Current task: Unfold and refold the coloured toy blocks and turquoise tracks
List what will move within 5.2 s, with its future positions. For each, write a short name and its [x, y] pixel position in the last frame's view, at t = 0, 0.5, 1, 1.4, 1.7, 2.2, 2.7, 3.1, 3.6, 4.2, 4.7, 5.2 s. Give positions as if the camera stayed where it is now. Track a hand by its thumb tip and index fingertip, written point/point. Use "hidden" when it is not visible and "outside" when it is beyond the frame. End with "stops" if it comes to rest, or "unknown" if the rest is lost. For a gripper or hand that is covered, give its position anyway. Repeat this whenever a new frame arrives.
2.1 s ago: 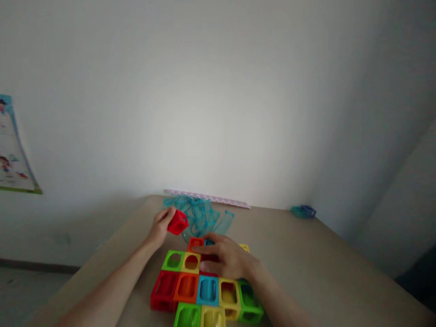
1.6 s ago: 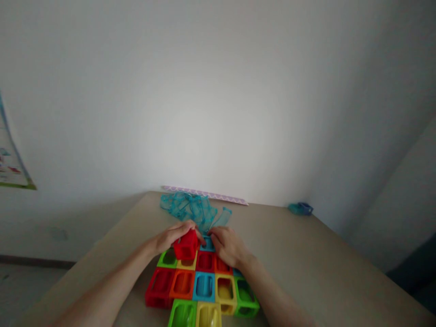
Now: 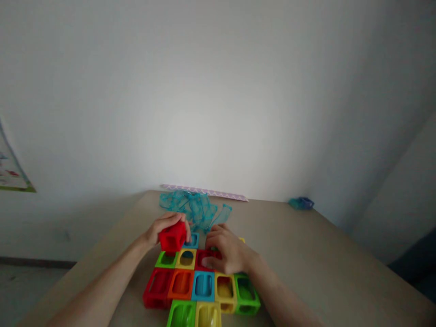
red toy block: [173, 237] [176, 243] [176, 243] [177, 242] [184, 222] [194, 215] [191, 219] [189, 222] stops
red toy block: [203, 259] [204, 260] [204, 258] [209, 242] [215, 230] [212, 221] [206, 226] stops
red toy block: [157, 287] [157, 287] [157, 287] [157, 287] [157, 287] [157, 287] [157, 287] [157, 287] [157, 287] [157, 287] [157, 287] [144, 295]
left hand: [184, 215]/[183, 232] [189, 221]/[185, 239] [189, 220]/[189, 242] [188, 220]/[188, 240] [181, 208]/[190, 218] [195, 225]/[196, 223] [196, 230]/[197, 227] [196, 234]/[196, 231] stops
right hand: [205, 266]/[212, 258] [203, 255]/[209, 257] [203, 253]/[209, 255] [213, 236]/[222, 243] [217, 225]/[221, 233] [209, 235]/[209, 218] [206, 235]/[206, 229] [206, 236]/[207, 228] [206, 236]/[209, 230] [207, 233]/[209, 226] [206, 233]/[209, 225] [144, 302]/[151, 286]

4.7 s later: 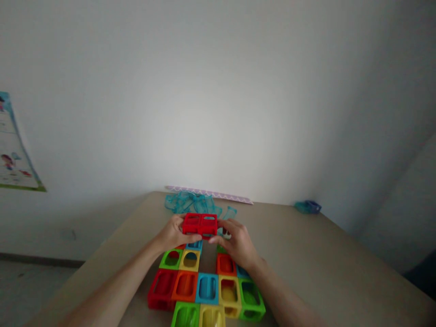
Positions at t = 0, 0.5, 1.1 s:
red toy block: [162, 288] [150, 297] [167, 267]
right hand: [211, 236]/[214, 227] [149, 304]/[156, 288] [186, 253]/[181, 252]

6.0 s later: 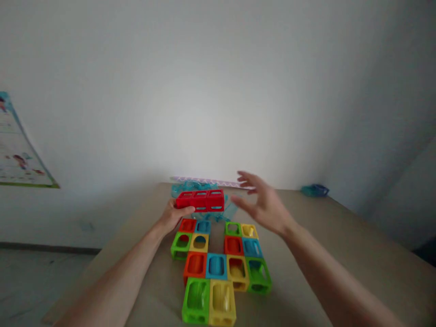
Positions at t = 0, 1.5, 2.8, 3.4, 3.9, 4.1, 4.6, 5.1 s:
red toy block: [185, 202] [259, 208] stops
red toy block: [200, 201] [270, 209] stops
red toy block: [216, 201] hidden [283, 211] stops
orange toy block: [187, 226] [187, 226] [186, 225] [186, 225] [180, 210] [181, 221] [185, 223] [183, 226]
orange toy block: [196, 266] [196, 266] [196, 266] [196, 266] [196, 266] [196, 266] [194, 263] [199, 216]
left hand: [195, 209]/[196, 200] [199, 218]/[204, 218] [198, 210]/[186, 223] [199, 211]/[185, 221] [183, 193]/[180, 208] [188, 198]/[183, 215] [191, 207]/[188, 220] [192, 208]/[191, 215]

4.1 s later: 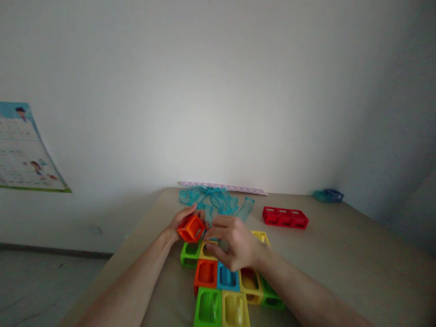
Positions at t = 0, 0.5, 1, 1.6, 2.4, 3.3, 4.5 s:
orange toy block: [191, 228] [195, 231] [193, 233] [196, 208] [201, 213] stops
orange toy block: [206, 275] [205, 273] [209, 223] [212, 211] [219, 208] [214, 217] [214, 208]
left hand: [197, 204]/[192, 222] [201, 214]/[198, 227] [201, 214]/[200, 222] [202, 211]/[198, 204] [201, 210]/[206, 198] [205, 212]/[208, 200] [205, 213]/[206, 204]
right hand: [210, 250]/[205, 246] [214, 284]/[199, 272] [213, 228]/[218, 228] [217, 219]/[221, 219] [225, 207]/[225, 200] [221, 225]/[213, 207] [221, 217]/[215, 196]

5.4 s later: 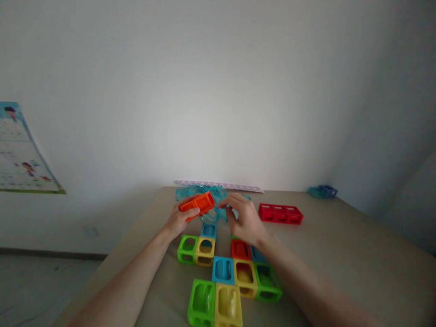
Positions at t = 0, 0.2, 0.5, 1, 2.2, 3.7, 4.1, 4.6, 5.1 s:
red toy block: [266, 213] [266, 213] [266, 213] [266, 213] [266, 213] hidden [286, 226] [293, 226] [292, 225]
red toy block: [280, 213] [280, 213] [280, 213] [280, 213] [280, 213] hidden [302, 223] [308, 225] hidden
red toy block: [294, 215] [294, 215] [294, 215] [294, 215] [294, 215] hidden [323, 225] [334, 227] [326, 227]
orange toy block: [190, 208] [193, 211] [197, 216] [196, 213] [200, 213] hidden [316, 267] [320, 260] [314, 257]
orange toy block: [206, 203] [210, 205] [214, 212] [212, 209] [218, 215] hidden [347, 280] [353, 274] [335, 259]
orange toy block: [240, 250] [240, 250] [238, 249] [229, 236] [232, 218] hidden [372, 267] [375, 259] [358, 258]
left hand: [200, 209]/[202, 197] [200, 208]/[205, 200] [203, 211]/[208, 204] [202, 210]/[208, 203] [205, 214]/[208, 205] [196, 210]/[206, 207] [197, 212]/[207, 209] [197, 213]/[208, 209] [202, 225]/[211, 220]
right hand: [230, 213]/[217, 210] [243, 244]/[231, 247] [241, 249]/[232, 255] [231, 235]/[234, 233] [224, 227]/[221, 209] unknown

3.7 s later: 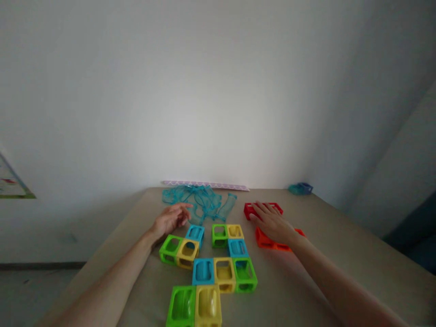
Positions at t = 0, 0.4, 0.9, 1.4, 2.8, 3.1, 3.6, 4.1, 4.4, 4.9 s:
orange toy block: hidden [288, 256] [292, 250] [287, 248] stops
orange toy block: hidden [308, 265] [313, 260] [300, 248] stops
orange toy block: hidden [329, 252] [331, 246] [318, 246] stops
blue toy block: [195, 234] [195, 234] [195, 234] [195, 234] [177, 222] [164, 222] [169, 236] [173, 230] [187, 215] [188, 210]
blue toy block: [204, 271] [204, 271] [204, 271] [204, 271] [198, 267] [200, 267] [202, 253] [207, 222] [202, 215] [203, 215]
left hand: [180, 211]/[191, 207] [181, 212]/[192, 208] [181, 213]/[192, 209] [186, 225]/[195, 220] [185, 212]/[188, 215] [167, 203]/[174, 212] [177, 221]/[180, 232] [177, 203]/[185, 224] [178, 212]/[193, 202] [189, 218]/[193, 197]

